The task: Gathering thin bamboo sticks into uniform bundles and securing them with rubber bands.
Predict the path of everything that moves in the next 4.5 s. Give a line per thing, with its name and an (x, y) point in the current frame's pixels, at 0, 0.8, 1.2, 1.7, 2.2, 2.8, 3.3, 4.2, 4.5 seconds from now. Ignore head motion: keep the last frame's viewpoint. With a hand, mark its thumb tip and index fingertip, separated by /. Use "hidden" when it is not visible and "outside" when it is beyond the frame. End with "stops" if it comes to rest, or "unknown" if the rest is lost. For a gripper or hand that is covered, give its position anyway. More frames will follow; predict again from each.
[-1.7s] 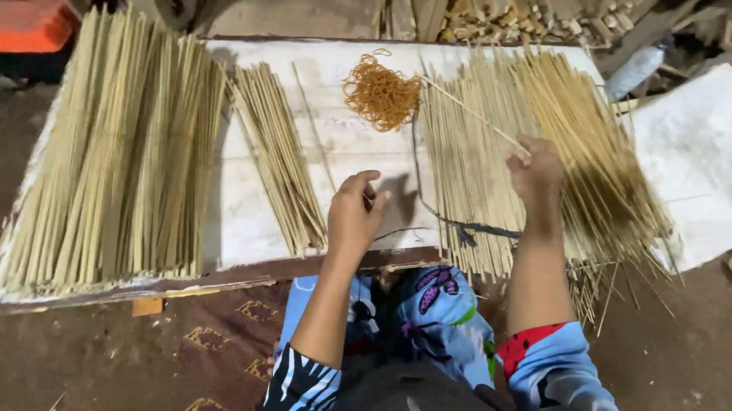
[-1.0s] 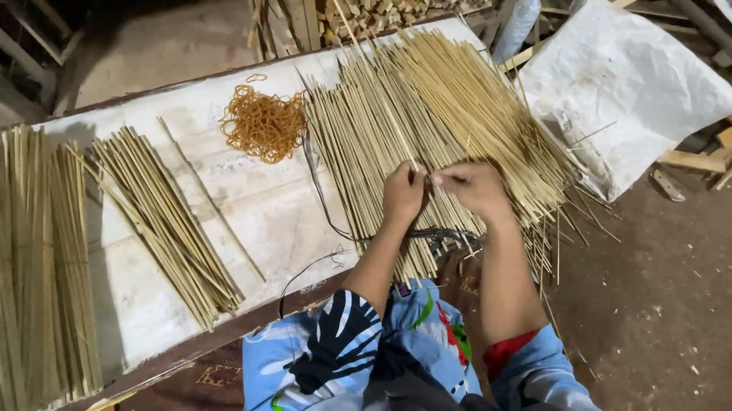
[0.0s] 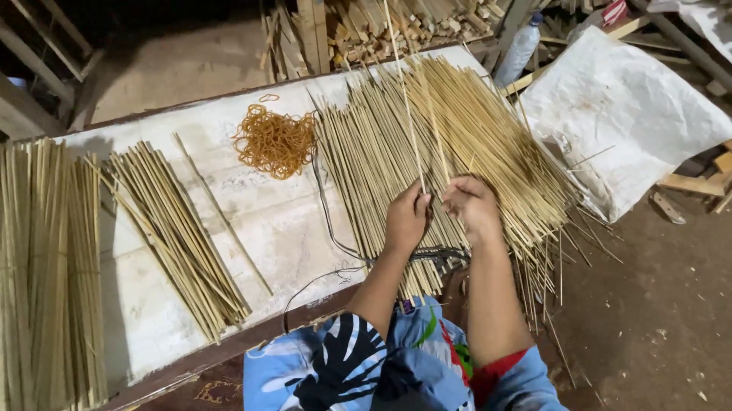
small loose bunch of bamboo sticks: (175, 240) (175, 240) (174, 234) (172, 232) (166, 223) (175, 243) (175, 243) (146, 240) (158, 243)
thin bamboo stick: (405, 97) (177, 188) hidden hidden hidden hidden hidden hidden hidden
thin bamboo stick: (430, 108) (187, 190) hidden hidden hidden hidden hidden hidden hidden
pair of thin bamboo sticks: hidden hidden hidden hidden hidden (441, 116) (424, 121) (180, 214) hidden
thin bamboo stick: (222, 213) (222, 213) (222, 213) (222, 213) (222, 213) (222, 213) (222, 213) (222, 213) (184, 209)
left hand: (428, 195)/(421, 178) (256, 265)/(239, 247) (201, 303)/(169, 298) (206, 298)/(191, 312) (216, 268)/(182, 257) (446, 216)/(446, 203) (436, 204)/(433, 194) (198, 300)/(181, 285) (193, 299)/(152, 289)
right hand: (450, 191)/(448, 185) (285, 269)/(274, 256) (223, 298)/(222, 263) (228, 300)/(206, 279) (411, 187)/(416, 172) (463, 201)/(467, 194) (437, 215)/(440, 205) (238, 278)/(228, 253) (212, 287)/(207, 250)

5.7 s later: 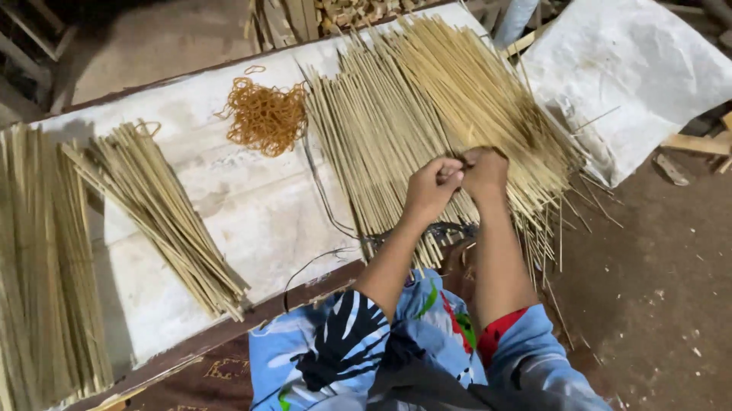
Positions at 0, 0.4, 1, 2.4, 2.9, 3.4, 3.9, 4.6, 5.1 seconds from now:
small loose bunch of bamboo sticks: (166, 223) (166, 223) (166, 223) (154, 221) (171, 214) (171, 214) (171, 214) (171, 214) (159, 208)
thin bamboo stick: hidden (480, 84) (402, 74) hidden hidden hidden hidden hidden hidden
pair of thin bamboo sticks: hidden hidden hidden hidden hidden (443, 66) (449, 68) (99, 177) hidden
left hand: (455, 179)/(457, 169) (452, 182)/(448, 167) (439, 167)/(434, 152) (179, 267)/(144, 257) (420, 187)/(420, 174) (465, 181)/(455, 161) (451, 172)/(451, 139) (215, 262)/(181, 245) (233, 297)/(171, 251)
right hand: (463, 167)/(459, 159) (469, 155)/(470, 149) (470, 172)/(467, 167) (348, 190)/(345, 171) (453, 160)/(457, 152) (464, 150)/(464, 143) (451, 165)/(458, 144) (217, 247)/(198, 222) (203, 248)/(185, 226)

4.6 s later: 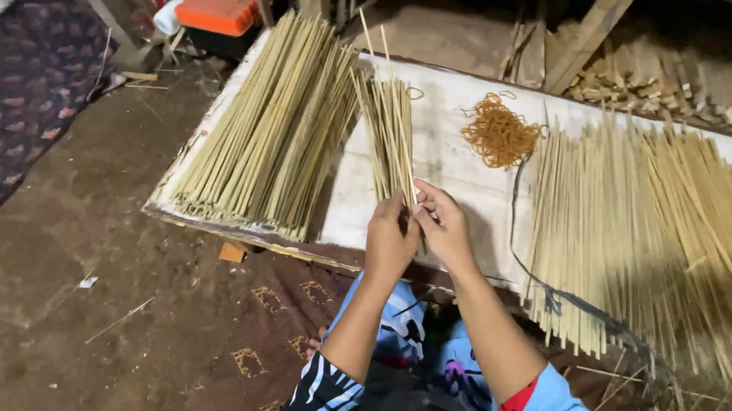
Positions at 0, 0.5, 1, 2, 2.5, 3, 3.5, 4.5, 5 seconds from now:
small loose bunch of bamboo sticks: (390, 148) (386, 154) (389, 150) (382, 163) (382, 163) (382, 163) (381, 146) (396, 163) (396, 163)
pair of thin bamboo sticks: hidden hidden hidden (667, 224) (710, 202) (508, 127) hidden hidden hidden
left hand: (415, 220)/(400, 191) (411, 254)/(387, 190) (438, 274)/(418, 192) (632, 304)/(631, 283) (629, 291)/(629, 281) (491, 255)/(482, 204) (390, 232)/(374, 203) (612, 297)/(618, 283) (631, 303)/(638, 285)
right hand: (413, 210)/(417, 183) (395, 202)/(396, 178) (458, 219)/(456, 204) (642, 289)/(649, 285) (638, 269)/(649, 264) (487, 222)/(501, 202) (384, 208)/(385, 187) (617, 284)/(629, 283) (661, 286)/(667, 276)

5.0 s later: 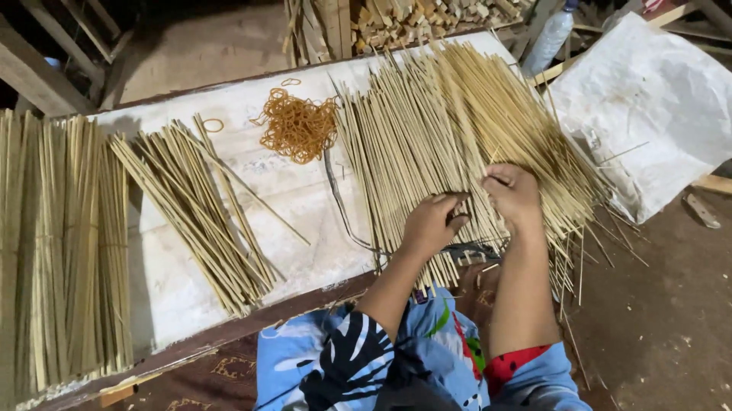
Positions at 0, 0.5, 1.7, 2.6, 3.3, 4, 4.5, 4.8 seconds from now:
pair of thin bamboo sticks: hidden hidden hidden hidden (520, 116) (414, 96) hidden hidden
left hand: (466, 215)/(464, 196) (462, 193)/(460, 183) (285, 299)/(210, 245) (380, 212)/(373, 191) (471, 205)/(467, 185) (408, 202)/(405, 181) (241, 286)/(220, 266) (231, 291)/(205, 273)
right hand: (487, 181)/(488, 170) (471, 184)/(478, 175) (239, 252)/(235, 236) (452, 183)/(463, 168) (499, 166)/(508, 158) (413, 189)/(420, 162) (244, 264)/(223, 247) (237, 269)/(215, 256)

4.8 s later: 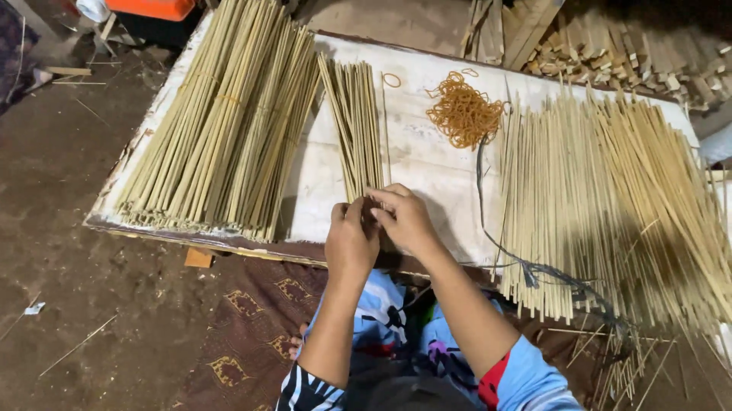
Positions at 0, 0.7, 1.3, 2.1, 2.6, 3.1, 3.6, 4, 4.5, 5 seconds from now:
pair of thin bamboo sticks: hidden hidden (645, 179) (706, 190) (545, 88) hidden hidden hidden hidden hidden
pair of thin bamboo sticks: hidden hidden hidden hidden hidden hidden hidden hidden (648, 172) (720, 184)
left hand: (375, 228)/(363, 202) (567, 253)/(572, 237) (614, 257)/(612, 241) (612, 263)/(621, 254) (520, 214)/(523, 178) (362, 227)/(356, 207) (406, 205)/(389, 182) (579, 256)/(576, 240) (626, 261)/(618, 245) (668, 252)/(664, 233)
right hand: (378, 213)/(369, 193) (592, 256)/(608, 257) (634, 252)/(630, 247) (621, 259)/(630, 253) (523, 203)/(532, 185) (380, 215)/(358, 202) (560, 214)/(577, 201) (592, 257)/(606, 258) (645, 252)/(647, 249) (672, 253)/(669, 245)

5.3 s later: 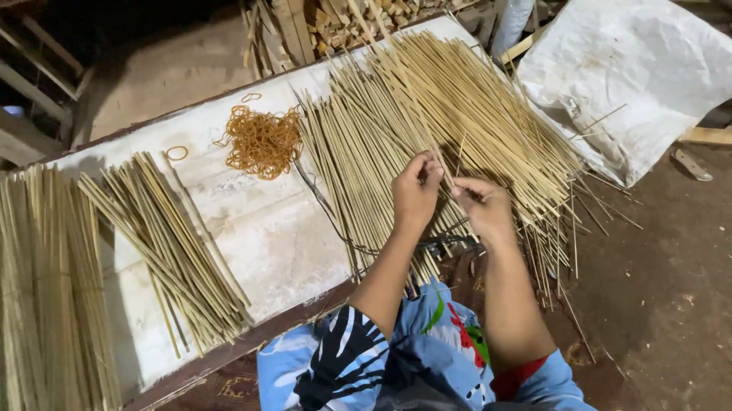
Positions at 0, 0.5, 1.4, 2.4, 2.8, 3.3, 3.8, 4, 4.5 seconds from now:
small loose bunch of bamboo sticks: (172, 251) (172, 251) (132, 248) (172, 249) stops
pair of thin bamboo sticks: (409, 97) (278, 117) hidden hidden hidden hidden hidden hidden hidden
pair of thin bamboo sticks: hidden hidden hidden hidden hidden (437, 88) (419, 92) (381, 93) (293, 86)
left hand: (441, 168)/(431, 153) (305, 179)/(283, 157) (184, 265)/(156, 255) (432, 193)/(434, 185) (436, 189)/(434, 178) (442, 161)/(432, 147) (428, 179)/(425, 179) (405, 170)/(403, 169) (333, 163)/(331, 162)
right hand: (453, 191)/(453, 183) (341, 203)/(332, 187) (283, 223)/(277, 201) (447, 190)/(450, 187) (455, 178)/(454, 169) (443, 168)/(445, 156) (435, 191)/(434, 181) (416, 191)/(416, 179) (357, 206)/(354, 185)

